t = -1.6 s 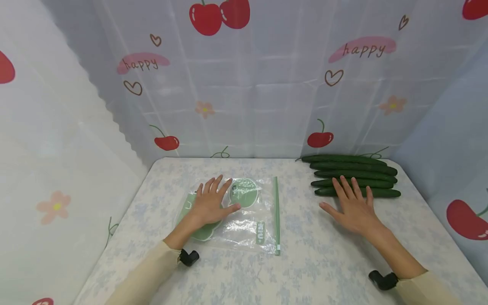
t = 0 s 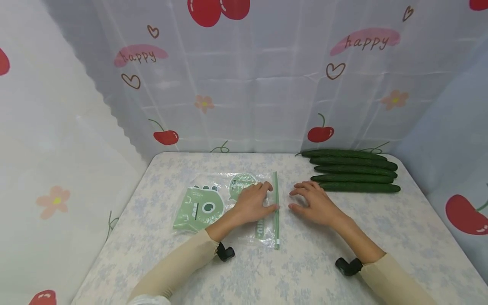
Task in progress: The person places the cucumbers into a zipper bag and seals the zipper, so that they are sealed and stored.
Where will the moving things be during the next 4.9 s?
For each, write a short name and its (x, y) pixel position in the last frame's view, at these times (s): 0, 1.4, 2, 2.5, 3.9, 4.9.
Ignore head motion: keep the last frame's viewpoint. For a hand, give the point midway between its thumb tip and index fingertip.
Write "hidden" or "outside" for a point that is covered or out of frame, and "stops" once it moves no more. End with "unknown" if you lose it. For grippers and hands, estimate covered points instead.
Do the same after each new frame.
left hand: (277, 199) (272, 203) (266, 199) (257, 195) (258, 191) (259, 190)
right hand: (292, 201) (278, 205) (277, 204) (277, 203) (293, 197) (384, 184)

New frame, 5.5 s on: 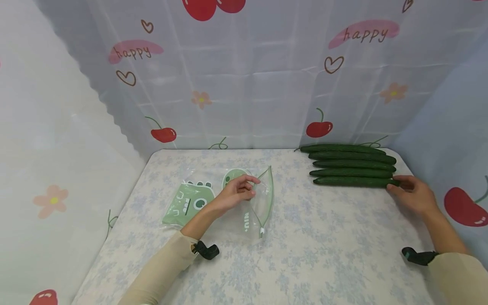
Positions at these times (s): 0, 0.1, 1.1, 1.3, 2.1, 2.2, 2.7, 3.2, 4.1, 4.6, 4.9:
clear zipper bag with green dinosaur print: (220, 202) (220, 202) (220, 203) (220, 203) (219, 203) (219, 204) (221, 204) (224, 206) (229, 208) (232, 209) (234, 210)
long green cucumber: (355, 181) (355, 181) (357, 181) (359, 182) (340, 181) (336, 180) (311, 184) (287, 185) (265, 183) (256, 184) (250, 187)
left hand: (259, 187) (259, 188) (261, 188) (261, 188) (260, 189) (261, 190) (262, 190) (266, 190) (272, 191) (274, 191) (276, 190)
right hand: (396, 181) (396, 181) (408, 186) (410, 187) (389, 182) (384, 181) (355, 181) (331, 181) (303, 182) (292, 183) (287, 183)

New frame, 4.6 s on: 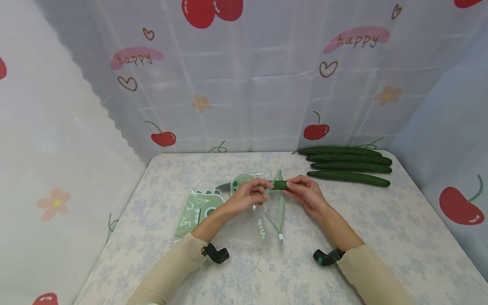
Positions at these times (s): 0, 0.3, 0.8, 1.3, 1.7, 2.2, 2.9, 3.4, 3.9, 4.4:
long green cucumber: (255, 186) (248, 188) (241, 191) (240, 188) (237, 188) (233, 188) stops
right hand: (290, 184) (285, 184) (278, 192) (277, 192) (275, 190) (276, 192) (313, 191) (362, 184) (386, 180) (384, 180)

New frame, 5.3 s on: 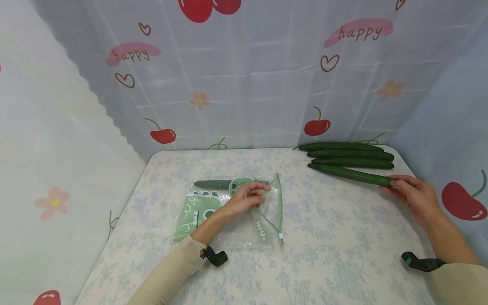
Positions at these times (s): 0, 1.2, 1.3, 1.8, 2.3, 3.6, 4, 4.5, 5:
long green cucumber: (352, 175) (323, 190) (318, 191) (295, 193) (270, 193) (243, 194) (238, 194) (233, 194) (229, 193)
right hand: (394, 181) (365, 187) (359, 187) (332, 189) (307, 189) (278, 188) (277, 187) (278, 192) (278, 195)

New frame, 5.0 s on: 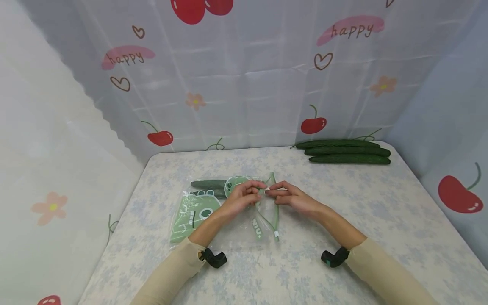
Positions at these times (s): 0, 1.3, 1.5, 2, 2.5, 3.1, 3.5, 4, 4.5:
long green cucumber: (349, 158) (349, 158) (349, 158) (349, 158) (350, 160) (348, 164) (348, 167) (344, 173) (333, 185)
right hand: (275, 194) (378, 157) (388, 156) (388, 160) (391, 166) (389, 173) (389, 173) (388, 176) (378, 183)

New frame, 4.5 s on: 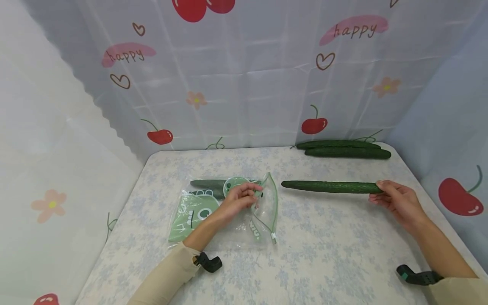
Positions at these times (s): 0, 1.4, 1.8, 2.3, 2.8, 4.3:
long green cucumber: (333, 186) (280, 203) (266, 203) (250, 203) (239, 204) (230, 205)
right hand: (379, 185) (317, 198) (303, 198) (284, 200) (272, 200) (269, 204)

